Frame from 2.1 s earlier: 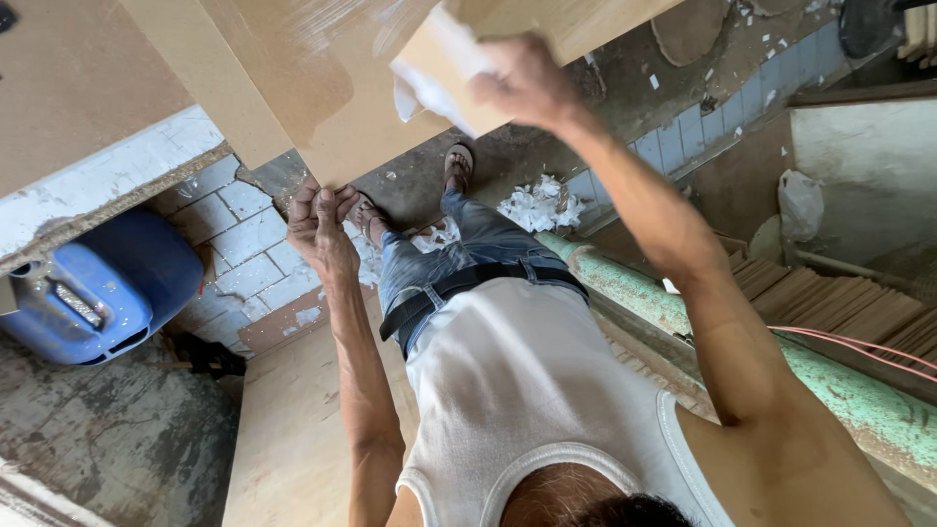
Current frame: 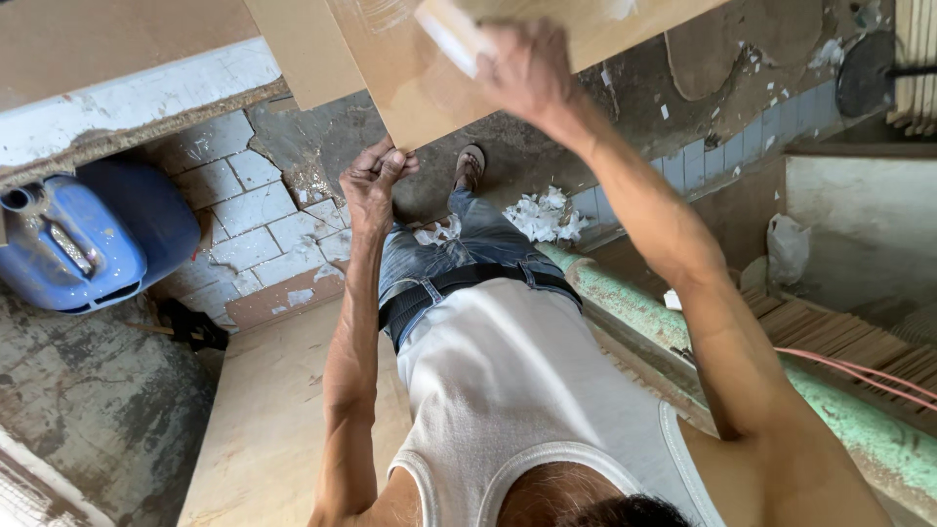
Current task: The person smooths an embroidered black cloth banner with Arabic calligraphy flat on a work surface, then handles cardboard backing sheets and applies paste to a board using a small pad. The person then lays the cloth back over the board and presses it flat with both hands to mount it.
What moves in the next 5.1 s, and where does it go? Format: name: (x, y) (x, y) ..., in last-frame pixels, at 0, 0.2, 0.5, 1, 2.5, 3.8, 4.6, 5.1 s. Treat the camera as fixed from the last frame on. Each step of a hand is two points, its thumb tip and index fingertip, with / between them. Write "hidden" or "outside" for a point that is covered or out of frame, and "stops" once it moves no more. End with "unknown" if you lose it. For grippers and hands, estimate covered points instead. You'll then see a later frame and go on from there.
small tan paste spreader card: (454, 37) (441, 1) hidden hidden (413, 186) (432, 144) (519, 0) (604, 72)
brown paste-coated backing board: (498, 44) (521, 32) (525, 33) (537, 36) (544, 28) (542, 33) (490, 58) (455, 104)
left hand: (400, 151)/(395, 131) (402, 147)/(397, 127) (405, 146)/(401, 124) (405, 146)/(393, 113) (319, 141)/(411, 104) (320, 146)/(413, 131) (297, 167)/(387, 139) (249, 200)/(345, 159)
right hand: (475, 42)/(477, 32) (456, 8)/(454, 14) unknown

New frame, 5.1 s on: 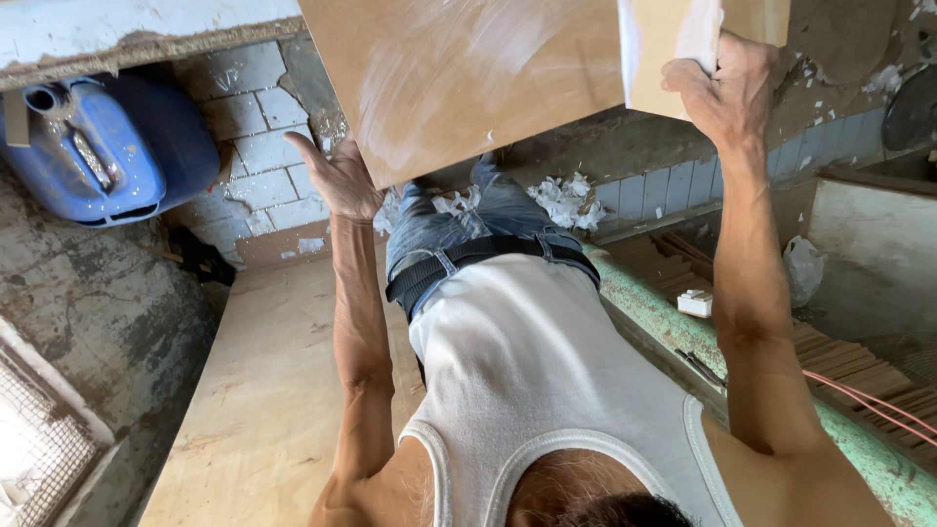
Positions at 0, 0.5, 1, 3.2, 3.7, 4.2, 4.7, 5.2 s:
small tan paste spreader card: (668, 56) (460, 171) (569, 103) hidden hidden outside stops
brown paste-coated backing board: (505, 66) (500, 77) (494, 64) hidden hidden (422, 47) outside outside
left hand: (280, 134)/(383, 107) (268, 132)/(370, 97) (252, 138)/(351, 91) unknown
right hand: (684, 69)/(674, 67) (489, 194)/(509, 204) (608, 87)/(609, 92) unknown

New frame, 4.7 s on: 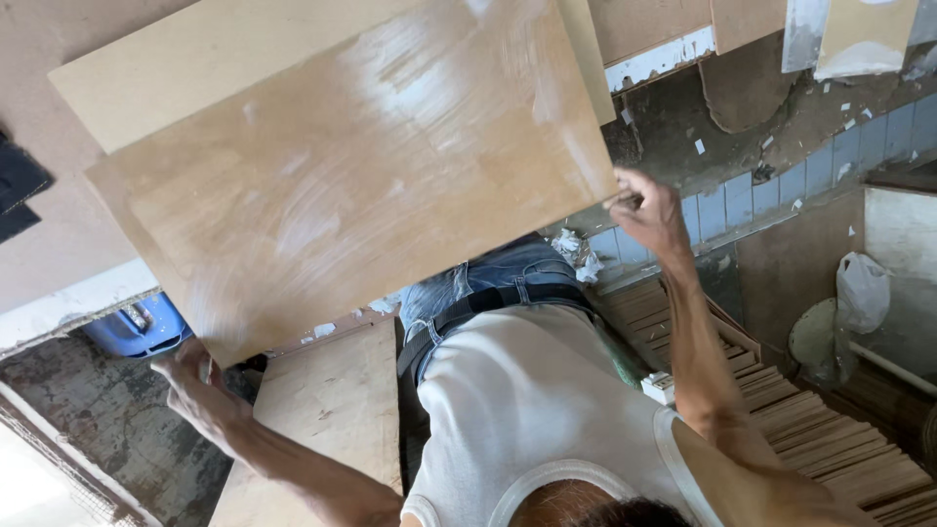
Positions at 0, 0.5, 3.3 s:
brown paste-coated backing board: (366, 168) (358, 98) (331, 98)
black embroidered calligraphy banner: (12, 168) (12, 168) outside
left hand: (147, 370)/(200, 341) (197, 259)/(214, 257) outside
right hand: (612, 200)/(610, 168) (614, 120)/(623, 82) outside

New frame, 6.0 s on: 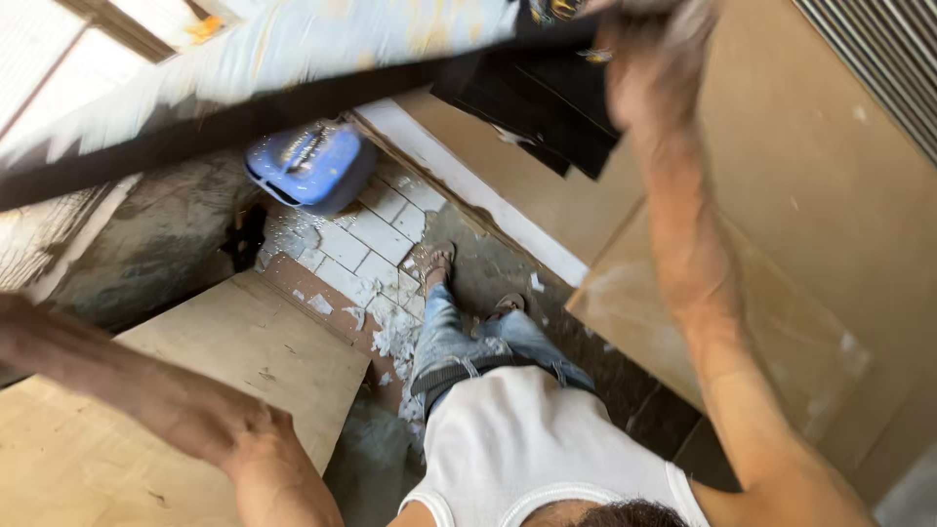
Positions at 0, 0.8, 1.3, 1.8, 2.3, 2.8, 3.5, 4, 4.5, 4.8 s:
black embroidered calligraphy banner: (315, 81) (557, 432) (679, 387) (679, 337) (670, 339) (681, 336) (673, 352) (679, 359) (674, 361) (641, 360)
left hand: (216, 408)/(229, 386) (337, 260)/(322, 252) (538, 235)/(541, 219) (572, 175)/(577, 161) (554, 170)/(559, 159) (584, 175)/(573, 167) (508, 306)/(498, 294) (505, 302)/(495, 305) (500, 298)/(497, 297) (491, 300)/(488, 299)
right hand: (610, 62)/(601, 62) (743, 517)/(753, 516) (816, 475)/(826, 482) (835, 398)/(840, 408) (815, 394)/(826, 401) (822, 385)/(841, 379) (770, 479)/(779, 486) (745, 491)/(747, 492) (747, 494)/(752, 491) (740, 498)/(742, 494)

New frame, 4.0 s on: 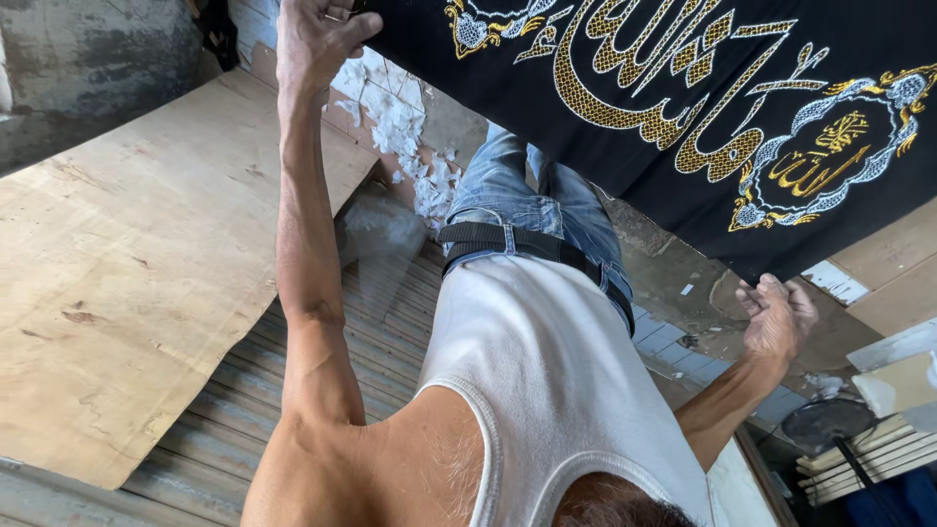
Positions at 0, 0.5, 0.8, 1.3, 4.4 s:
black embroidered calligraphy banner: (674, 88) (665, 93) (609, 97) (606, 63) outside
left hand: (368, 17)/(350, 23) (358, 10)/(351, 9) (341, 15)/(338, 13) outside outside
right hand: (768, 278)/(771, 280) (770, 281)/(781, 280) (756, 286)/(764, 282) (792, 250)/(802, 255) outside

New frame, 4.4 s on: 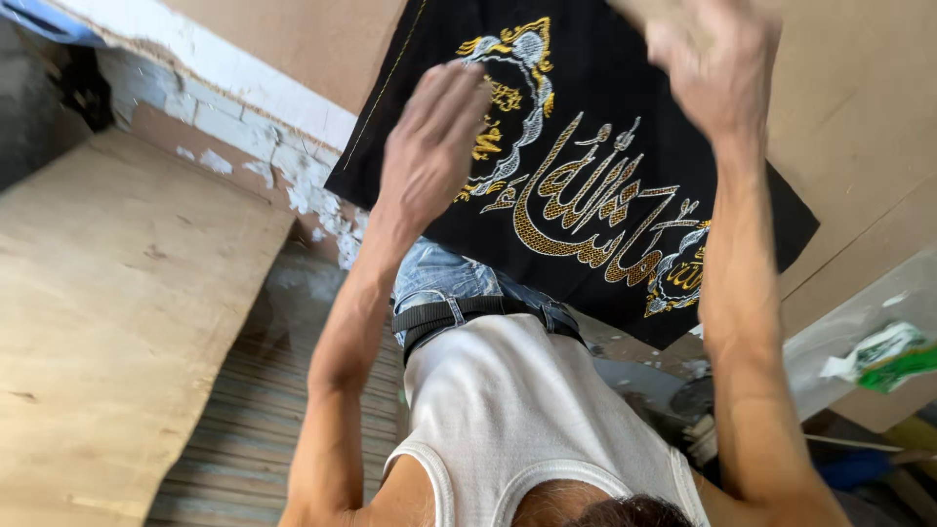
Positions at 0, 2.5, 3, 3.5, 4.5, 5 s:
black embroidered calligraphy banner: (578, 183) (592, 207) (567, 196) (582, 222) (530, 199) (564, 194)
left hand: (475, 123)/(482, 82) (548, 18)/(516, 2) unknown
right hand: (665, 27)/(679, 10) (766, 225)/(761, 198) (769, 214)/(771, 193) (673, 284)/(692, 261) (627, 354)/(668, 349) (639, 336)/(642, 328)

